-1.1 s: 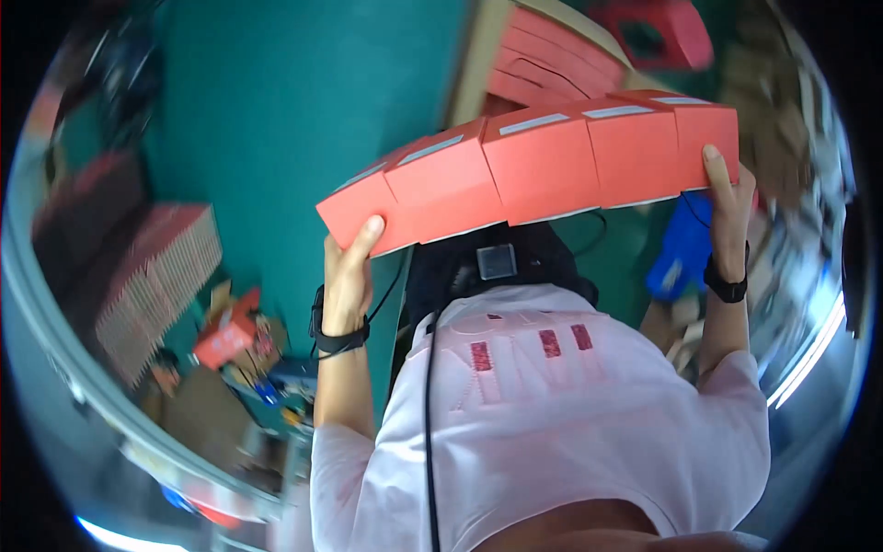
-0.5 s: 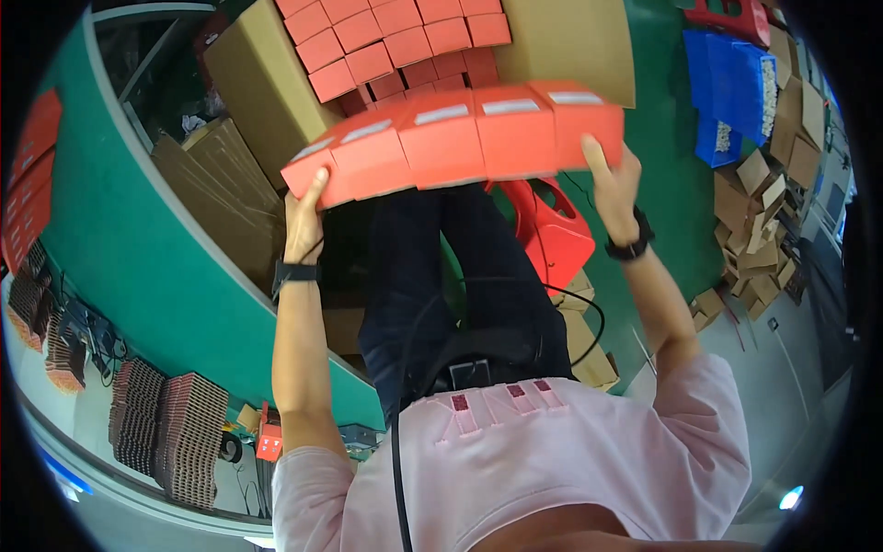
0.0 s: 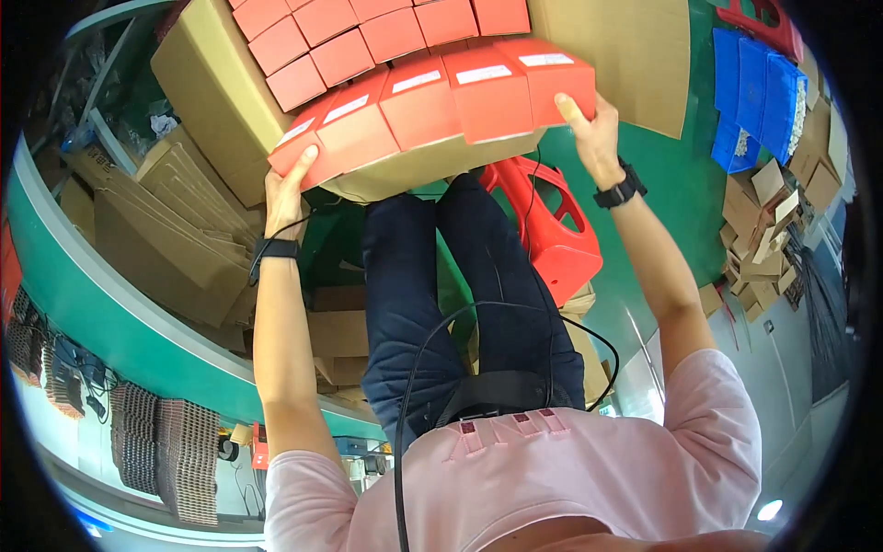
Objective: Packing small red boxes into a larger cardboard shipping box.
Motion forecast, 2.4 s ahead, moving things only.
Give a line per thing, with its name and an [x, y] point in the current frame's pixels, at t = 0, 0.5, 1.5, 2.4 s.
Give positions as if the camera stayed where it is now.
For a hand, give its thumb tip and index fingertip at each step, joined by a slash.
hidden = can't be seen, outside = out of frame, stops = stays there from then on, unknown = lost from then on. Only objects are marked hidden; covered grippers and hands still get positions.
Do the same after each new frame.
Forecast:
row of five small red boxes: [428, 110] [419, 80] [421, 82] hidden
left hand: [311, 147]/[307, 141] [331, 108]/[308, 102] [370, 106]/[380, 99] outside
right hand: [559, 94]/[560, 87] [516, 68]/[520, 60] [501, 50]/[474, 56] unknown

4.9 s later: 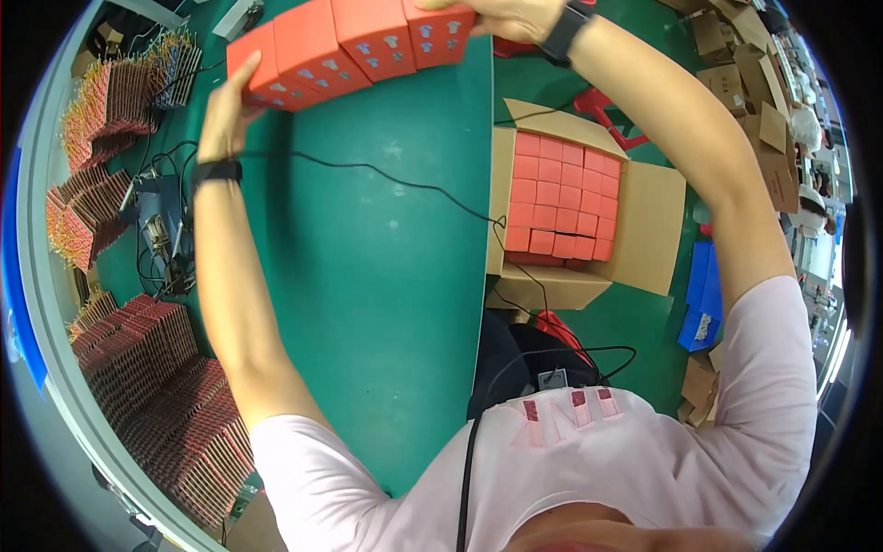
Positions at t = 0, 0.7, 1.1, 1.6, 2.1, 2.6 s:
pair of small red boxes: [292, 62] [319, 378] [290, 241] [298, 219] stops
pair of small red boxes: [404, 32] [485, 334] [432, 258] [469, 269] [566, 279] [663, 358]
left hand: [255, 56]/[261, 68] [208, 370]/[213, 337] [252, 239]/[249, 225] [274, 241]/[202, 206] [473, 376]/[451, 342] [662, 371]/[661, 379]
right hand: [420, 1]/[412, 4] [521, 421]/[544, 305] [460, 327]/[484, 245] [462, 268]/[535, 203] [564, 297]/[601, 220] [679, 370]/[694, 353]

